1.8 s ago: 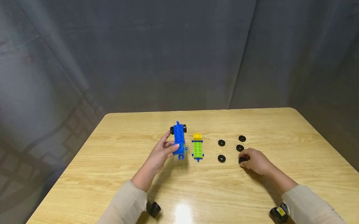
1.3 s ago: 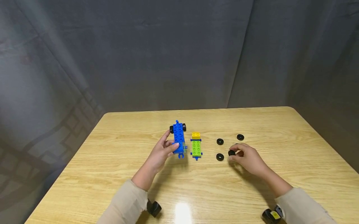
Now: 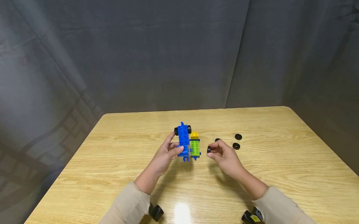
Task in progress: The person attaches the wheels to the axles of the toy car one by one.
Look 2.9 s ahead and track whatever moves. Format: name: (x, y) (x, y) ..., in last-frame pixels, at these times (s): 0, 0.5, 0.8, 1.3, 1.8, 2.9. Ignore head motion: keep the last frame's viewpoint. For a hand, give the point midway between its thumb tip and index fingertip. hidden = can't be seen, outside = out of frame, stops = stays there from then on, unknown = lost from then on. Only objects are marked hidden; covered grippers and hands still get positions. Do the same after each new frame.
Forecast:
blue toy car: (184, 141) (186, 142) (187, 143) (188, 144) stops
black toy wheel: (209, 150) (203, 151) (200, 151) (199, 152) stops
right hand: (211, 153) (205, 153) (202, 154) (200, 155) stops

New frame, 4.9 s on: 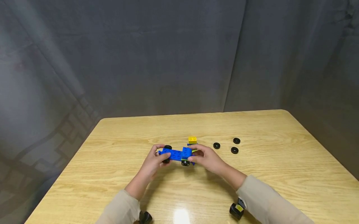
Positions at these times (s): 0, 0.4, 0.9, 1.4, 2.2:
blue toy car: (176, 155) (173, 156) (168, 153) (166, 152) (163, 154)
left hand: (169, 151) (164, 155) (163, 155) (162, 154) (161, 158)
right hand: (189, 154) (184, 153) (180, 145) (174, 145) (169, 145)

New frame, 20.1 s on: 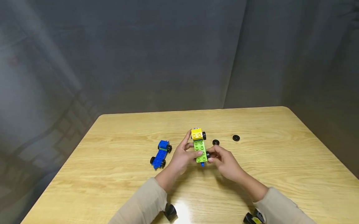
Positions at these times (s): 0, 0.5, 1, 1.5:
green and yellow toy car: (199, 147) (197, 150) (197, 153) (199, 155)
black toy wheel: (204, 136) (200, 137) (200, 141) (200, 143)
left hand: (199, 142) (196, 142) (191, 138) (193, 140)

